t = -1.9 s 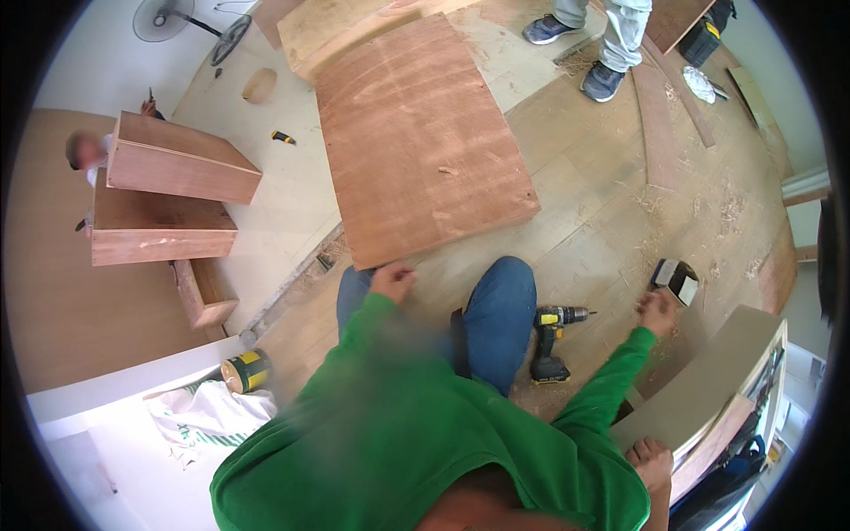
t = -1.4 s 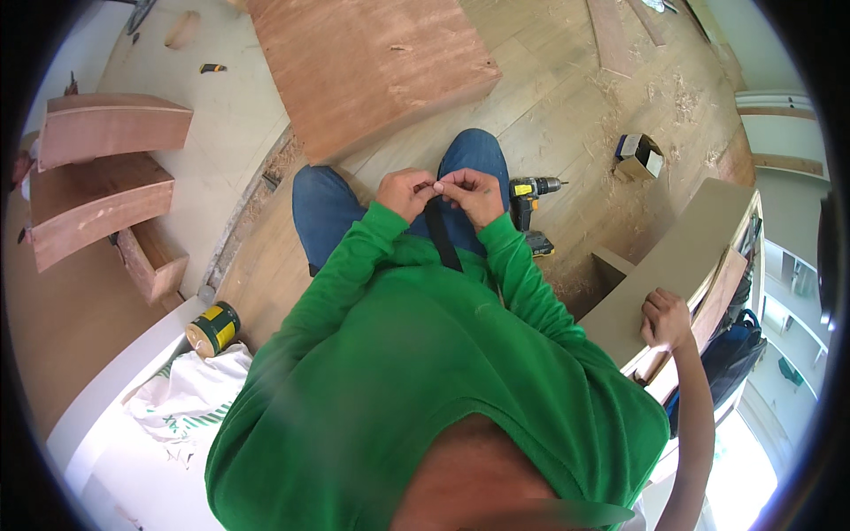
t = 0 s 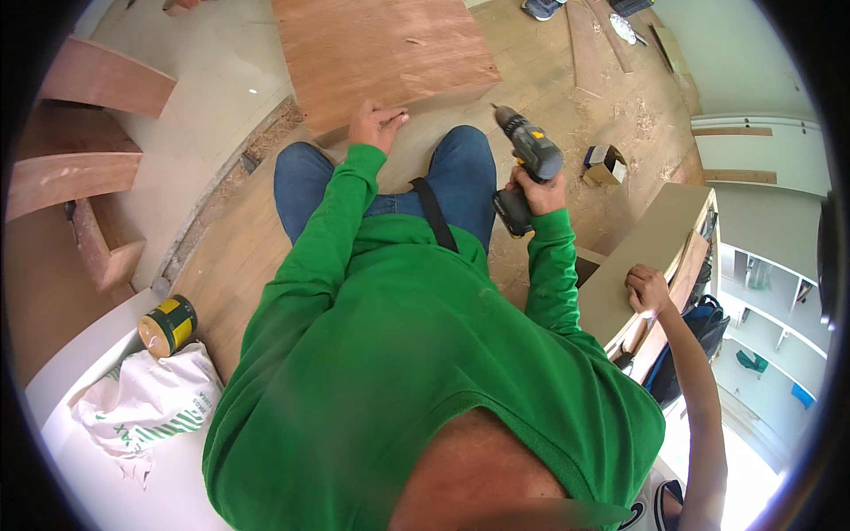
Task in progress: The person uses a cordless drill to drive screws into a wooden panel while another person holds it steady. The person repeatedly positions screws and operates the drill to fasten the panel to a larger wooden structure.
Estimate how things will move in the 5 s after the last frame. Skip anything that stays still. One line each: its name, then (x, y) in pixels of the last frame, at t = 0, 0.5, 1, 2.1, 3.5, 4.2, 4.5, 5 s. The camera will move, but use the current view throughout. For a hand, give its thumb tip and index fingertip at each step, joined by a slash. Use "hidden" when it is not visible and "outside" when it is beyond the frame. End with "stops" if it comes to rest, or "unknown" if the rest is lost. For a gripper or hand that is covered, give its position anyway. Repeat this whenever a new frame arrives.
gray and yellow cordless drill: (527, 162) (455, 163) (459, 171) (443, 175) (449, 155) (443, 83) stops
small dark screw: hidden hidden hidden (389, 126) (411, 122) (419, 106) stops
left hand: (404, 117)/(403, 108) (391, 121)/(396, 119) (388, 126)/(393, 113) (378, 117)/(387, 117) (403, 119)/(410, 116) (413, 108)/(418, 107) stops
right hand: (516, 166)/(518, 161) (439, 171)/(442, 160) (445, 178)/(445, 168) (430, 189)/(430, 176) (436, 171)/(438, 164) (449, 113)/(448, 104) (447, 107)/(444, 98) (448, 106)/(448, 98)

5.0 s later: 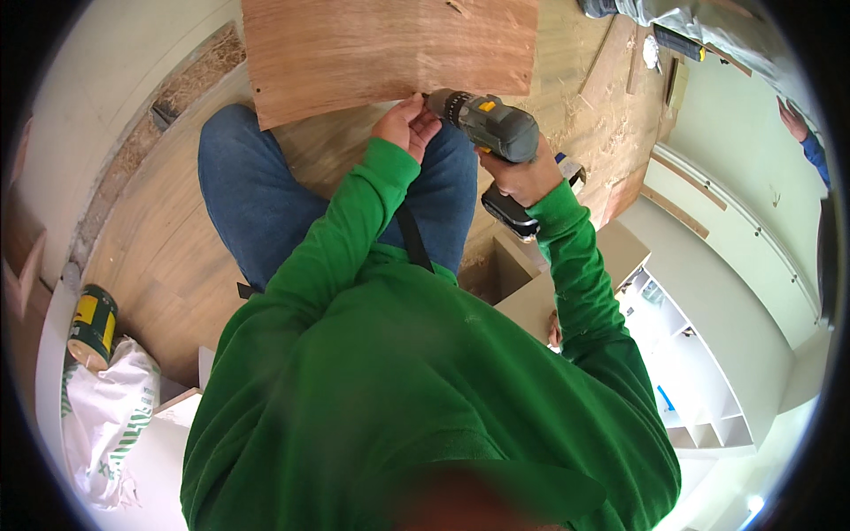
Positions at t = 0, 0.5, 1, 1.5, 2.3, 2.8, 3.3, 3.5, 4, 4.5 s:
gray and yellow cordless drill: (497, 137) (482, 137) (448, 118) (472, 121) (446, 91) (599, 247) (577, 232) (585, 231) (599, 262) (566, 260)
left hand: (414, 95)/(420, 97) (388, 94)/(394, 106) (385, 88)/(397, 103) (388, 101)/(396, 104) (387, 99)/(395, 105) (413, 98)/(381, 103) (353, 58)/(331, 70) (341, 48)/(318, 58) (334, 37)/(309, 54) (377, 66)/(350, 73)
right hand: (480, 154)/(481, 135) (482, 151)/(483, 136) (482, 149)/(487, 134) (487, 169)/(487, 138) (475, 157)/(481, 121) (485, 196)/(493, 185) (494, 182)/(505, 185) (501, 176)/(509, 182) (522, 190)/(519, 193) (501, 205)/(495, 209)

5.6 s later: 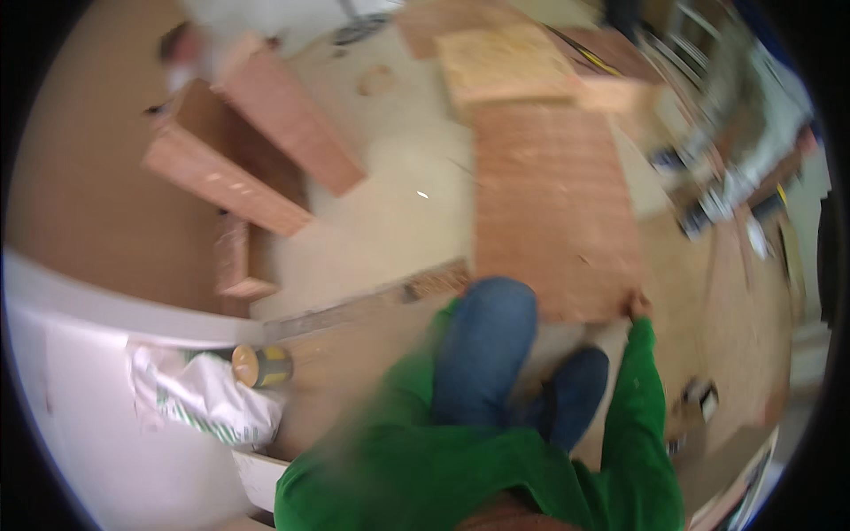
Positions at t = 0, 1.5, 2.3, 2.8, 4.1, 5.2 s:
large plywood drawer box: (554, 212) (542, 208) (545, 186) (545, 189) stops
metal hand plane: (157, 110) (157, 110) (157, 110) (157, 110) (161, 103) outside
left hand: (481, 304)/(459, 299) (498, 138)/(490, 142) (528, 173)/(509, 166) (492, 251)/(479, 265) (178, 127)/(176, 150) (352, 38)/(462, 4)
right hand: (634, 286)/(630, 294) (620, 244)/(625, 236) (621, 310)/(618, 322) (627, 325)/(635, 328) (380, 94)/(396, 110) (497, 70)/(598, 129)

